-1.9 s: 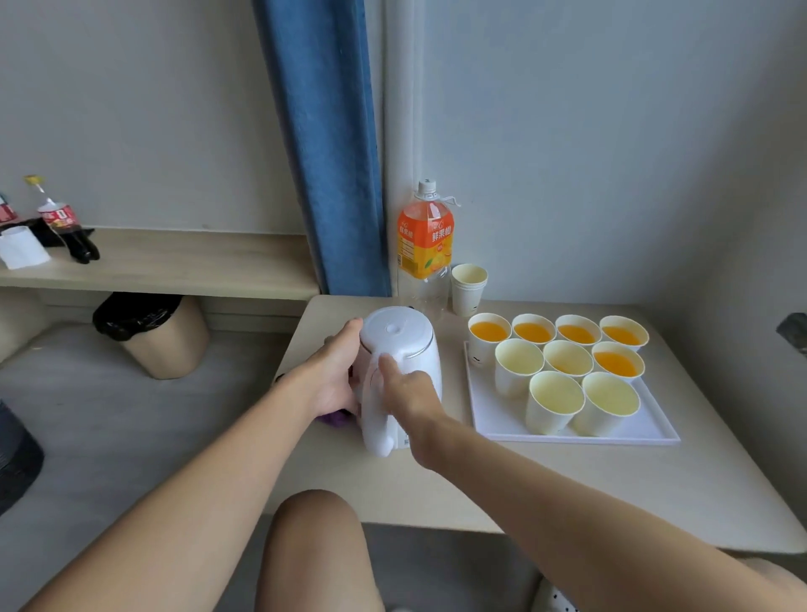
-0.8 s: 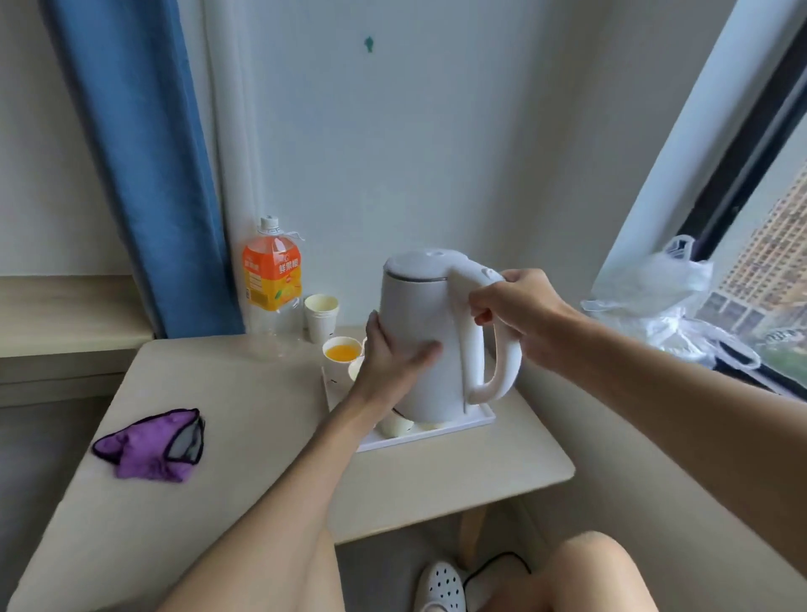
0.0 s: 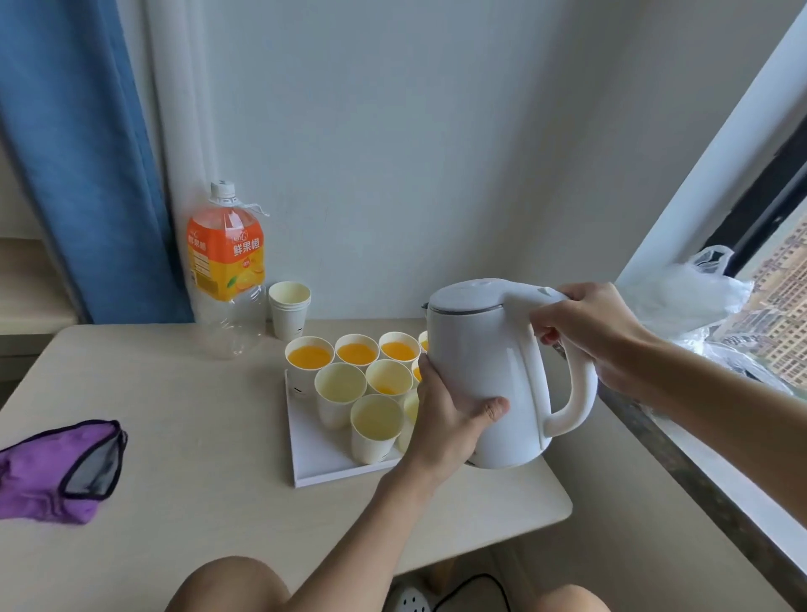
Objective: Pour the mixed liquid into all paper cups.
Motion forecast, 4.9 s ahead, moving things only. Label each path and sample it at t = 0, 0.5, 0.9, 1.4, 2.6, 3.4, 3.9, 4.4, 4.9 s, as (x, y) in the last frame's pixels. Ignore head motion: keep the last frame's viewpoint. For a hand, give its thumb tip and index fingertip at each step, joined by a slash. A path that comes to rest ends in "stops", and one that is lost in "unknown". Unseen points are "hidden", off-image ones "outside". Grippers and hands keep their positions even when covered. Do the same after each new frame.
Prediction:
white electric kettle: (488, 374) (489, 372) (492, 375) (492, 379) (507, 384) (516, 388) stops
left hand: (510, 402)/(450, 353) (508, 395)/(456, 355) (506, 398)/(457, 363) (505, 398)/(460, 371) (517, 400)/(472, 377) (526, 404)/(481, 380) stops
right hand: (541, 330)/(541, 331) (535, 320)/(533, 317) (527, 317)/(527, 312) (518, 317)/(519, 315) (531, 321)/(532, 318) (539, 324)/(540, 320) (538, 323)/(537, 317) stops

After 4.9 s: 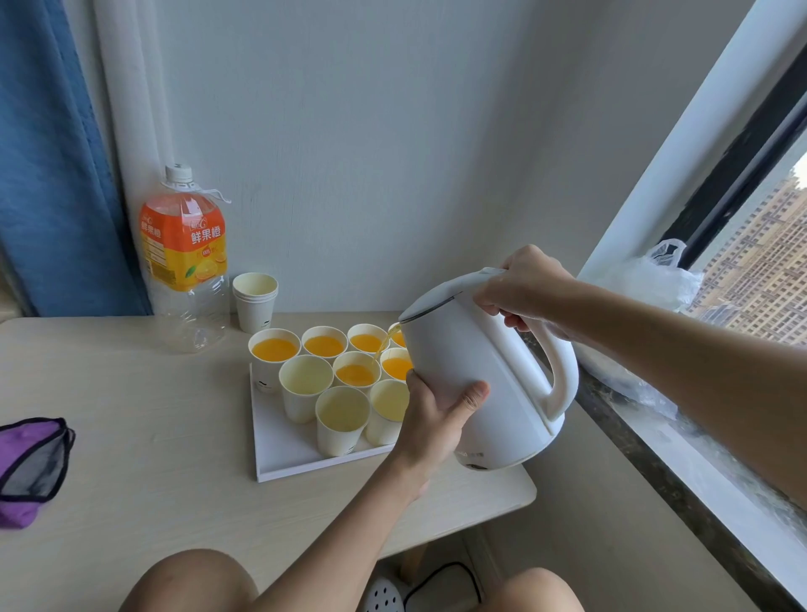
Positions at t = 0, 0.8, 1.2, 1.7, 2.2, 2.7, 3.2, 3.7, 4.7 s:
white electric kettle: (479, 371) (475, 368) (466, 363) (420, 354) (401, 359) (408, 360) (413, 362) (416, 363) (425, 366)
left hand: (485, 387)/(445, 365) (480, 386)/(442, 365) (479, 374)/(430, 350) (443, 366)/(386, 342) (420, 368)/(372, 358) (420, 371)/(378, 359) (423, 371)/(380, 358) (426, 374)/(386, 360) (431, 376)/(394, 367)
right hand: (498, 308)/(494, 306) (493, 305)/(491, 303) (499, 305)/(500, 300) (451, 290)/(456, 290) (415, 288)/(420, 291) (417, 286)/(421, 287) (422, 287)/(425, 286) (425, 286)/(426, 287) (433, 288)/(432, 289)

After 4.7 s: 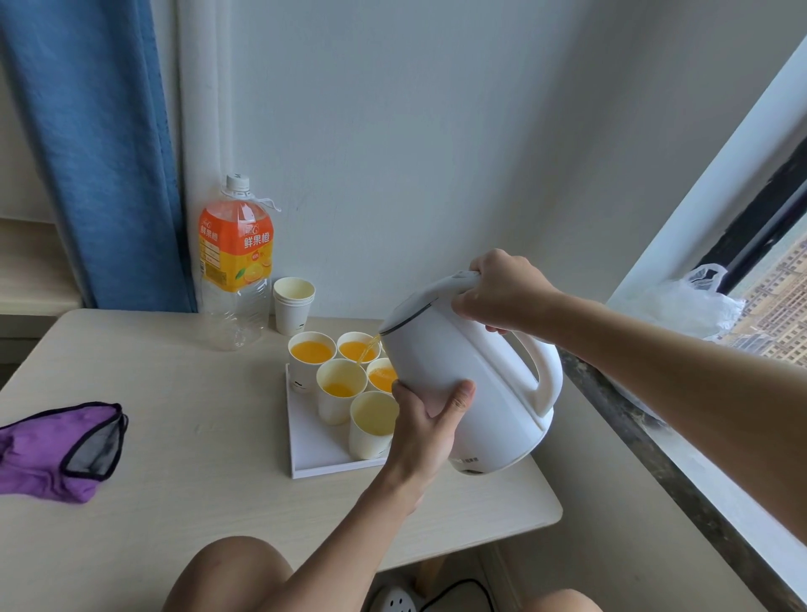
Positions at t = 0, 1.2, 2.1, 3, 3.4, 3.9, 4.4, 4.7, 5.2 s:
white electric kettle: (464, 376) (465, 376) (465, 376) (465, 374) (466, 374) (467, 376) (487, 397) (496, 417) (500, 422)
left hand: (471, 386)/(431, 376) (474, 384)/(432, 374) (472, 385)/(433, 373) (473, 380)/(433, 373) (472, 383)/(434, 372) (476, 380)/(434, 374) (496, 410)/(445, 390) (506, 427)/(458, 418) (510, 428)/(463, 423)
right hand: (476, 302)/(474, 302) (477, 301)/(474, 301) (476, 300)/(474, 301) (473, 300)/(473, 304) (471, 299)/(471, 303) (469, 299)/(473, 300) (504, 326)/(507, 328) (504, 340)/(507, 344) (496, 343)/(498, 346)

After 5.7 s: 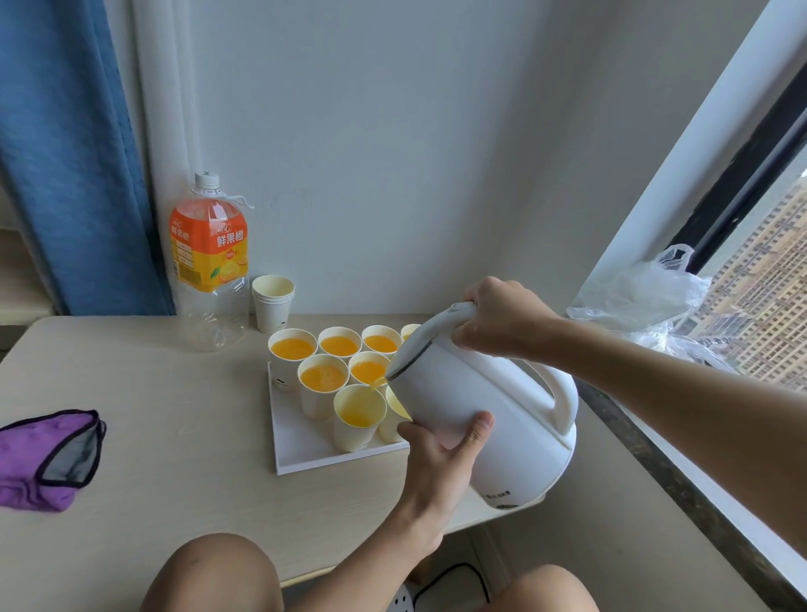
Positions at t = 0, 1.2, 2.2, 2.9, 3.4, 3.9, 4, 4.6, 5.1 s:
white electric kettle: (480, 409) (486, 409) (492, 397) (489, 396) (477, 394) (508, 403) (510, 403) (520, 407) (527, 408)
left hand: (490, 413)/(444, 411) (495, 419)/(449, 412) (497, 418)/(451, 407) (495, 413)/(449, 406) (489, 410)/(433, 390) (509, 409)/(462, 407) (508, 408)/(466, 409) (522, 413)/(479, 413) (527, 416)/(486, 420)
right hand: (467, 329)/(476, 331) (465, 330)/(476, 332) (469, 320)/(478, 321) (467, 319)/(477, 318) (500, 328)/(499, 328) (502, 327)/(508, 324) (496, 327)/(500, 321) (496, 325)/(495, 317) (501, 324)/(504, 324)

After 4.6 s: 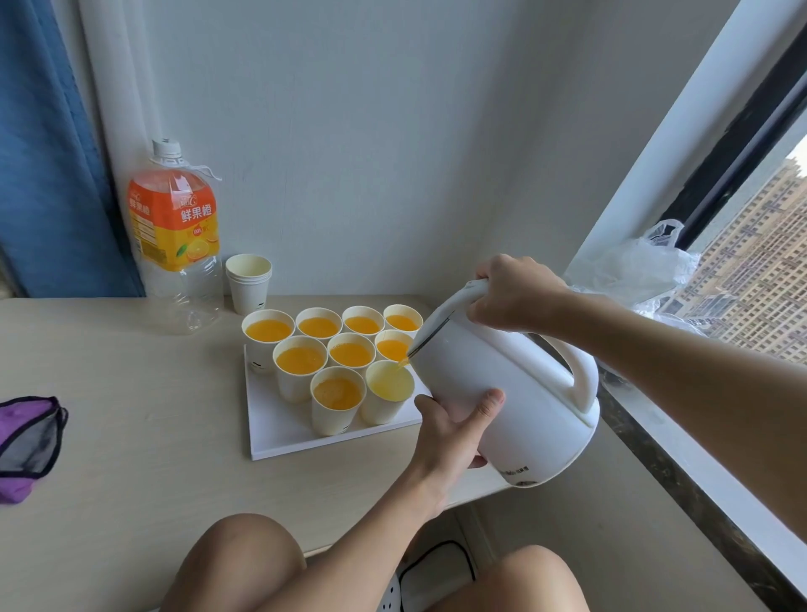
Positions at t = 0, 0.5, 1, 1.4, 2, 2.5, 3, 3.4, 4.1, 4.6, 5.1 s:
left hand: (503, 393)/(461, 395) (508, 397)/(468, 401) (511, 402)/(471, 403) (513, 404)/(472, 404) (513, 402)/(472, 402) stops
right hand: (477, 303)/(477, 294) (483, 302)/(486, 302) (483, 302)/(488, 302) (483, 302)/(485, 304) (476, 299)/(480, 299) (469, 297)/(476, 296) (467, 300)/(472, 295) (468, 300)/(476, 296) (460, 296)/(469, 292) stops

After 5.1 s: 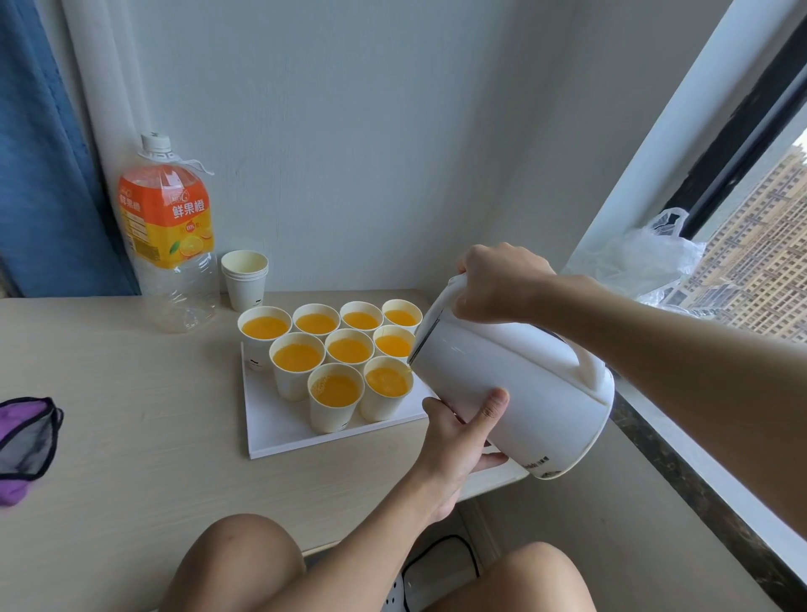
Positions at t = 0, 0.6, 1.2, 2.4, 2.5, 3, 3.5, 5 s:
white electric kettle: (511, 377) (503, 380) (455, 333) (437, 315) (439, 316) (426, 313) (385, 310) (382, 298)
left hand: (513, 398)/(477, 394) (508, 393)/(464, 389) (460, 340)/(420, 344) (435, 320)/(413, 324) (441, 316)/(416, 324) (427, 327)/(387, 331) (387, 309)/(361, 323) (385, 305)/(348, 320)
right hand: (457, 290)/(470, 290) (476, 295)/(483, 290) (426, 256)/(430, 235) (381, 241)/(382, 227) (382, 242)/(384, 228) (392, 234)/(405, 208) (318, 237)/(318, 208) (341, 217)/(349, 193)

